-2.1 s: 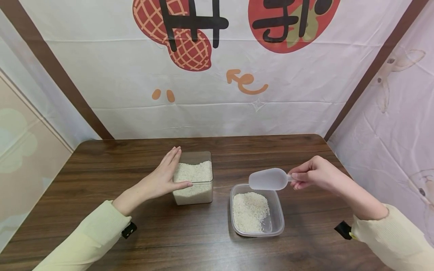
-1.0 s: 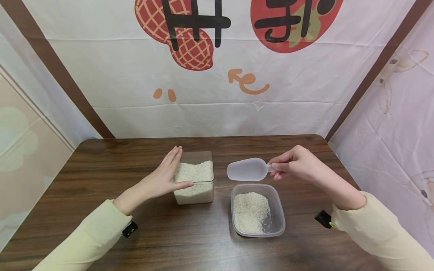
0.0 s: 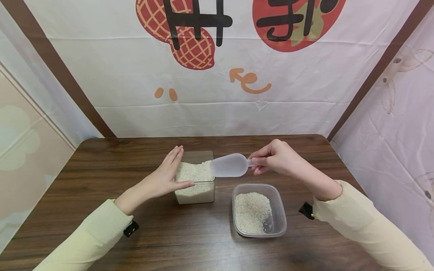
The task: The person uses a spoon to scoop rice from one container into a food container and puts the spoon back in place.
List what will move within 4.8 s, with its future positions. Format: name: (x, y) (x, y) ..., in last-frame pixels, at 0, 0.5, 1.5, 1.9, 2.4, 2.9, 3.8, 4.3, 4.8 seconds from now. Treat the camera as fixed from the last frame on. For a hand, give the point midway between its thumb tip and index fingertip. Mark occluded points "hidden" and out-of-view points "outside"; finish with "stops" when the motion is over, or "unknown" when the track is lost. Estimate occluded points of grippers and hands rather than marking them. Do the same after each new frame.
translucent plastic scoop: (231, 166) (224, 165) (215, 165) (212, 165) (208, 165) (206, 166) (203, 171) stops
right hand: (242, 162) (233, 160) (221, 161) (219, 161) (210, 156) (197, 152) (193, 158) (194, 163) (195, 165)

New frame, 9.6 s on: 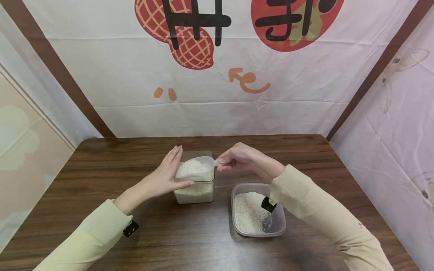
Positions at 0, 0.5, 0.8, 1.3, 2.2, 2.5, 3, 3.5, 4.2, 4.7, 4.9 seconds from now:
translucent plastic scoop: (199, 167) (202, 165) (207, 164) (214, 163) (234, 166) (242, 169) (255, 175) (266, 183) (278, 193) (284, 200) (285, 203)
right hand: (209, 162) (214, 160) (218, 159) (226, 160) (248, 164) (256, 167) (267, 173) (278, 181) (289, 189) (295, 196) (296, 197)

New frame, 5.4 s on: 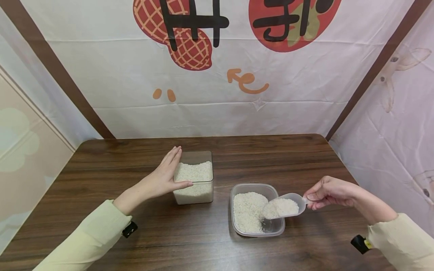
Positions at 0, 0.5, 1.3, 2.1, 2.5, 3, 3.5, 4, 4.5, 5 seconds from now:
translucent plastic scoop: (286, 206) (287, 208) (287, 207) (279, 189) (270, 180) (261, 173) (250, 167) (241, 163) (230, 160) (223, 160)
right hand: (296, 200) (296, 201) (295, 200) (289, 185) (283, 177) (273, 170) (263, 163) (254, 160) (243, 158) (232, 157)

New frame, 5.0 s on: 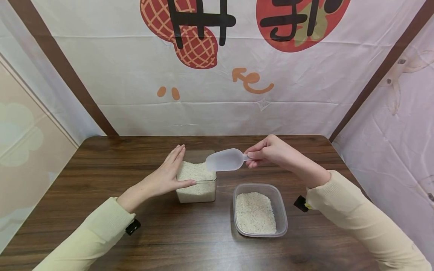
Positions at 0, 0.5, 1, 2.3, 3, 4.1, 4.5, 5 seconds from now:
translucent plastic scoop: (227, 160) (221, 160) (215, 161) (204, 165) (201, 170) (196, 173) stops
right hand: (237, 157) (227, 156) (220, 157) (207, 159) (204, 165) (198, 169) (194, 173) (194, 168)

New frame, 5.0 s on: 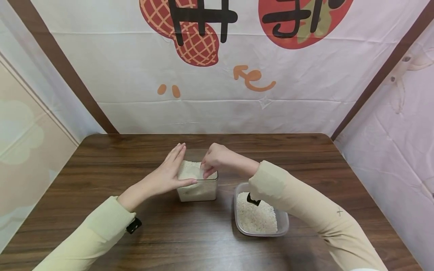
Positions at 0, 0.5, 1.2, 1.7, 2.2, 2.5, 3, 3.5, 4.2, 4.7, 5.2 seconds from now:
translucent plastic scoop: (195, 171) (198, 170) (199, 169) (201, 167) (204, 164) (206, 162) (213, 161) (220, 161) (239, 163) (252, 168) (263, 172)
right hand: (194, 168) (198, 166) (203, 162) (207, 161) (213, 159) (217, 158) (224, 158) (233, 159) (252, 162) (264, 168) (276, 173)

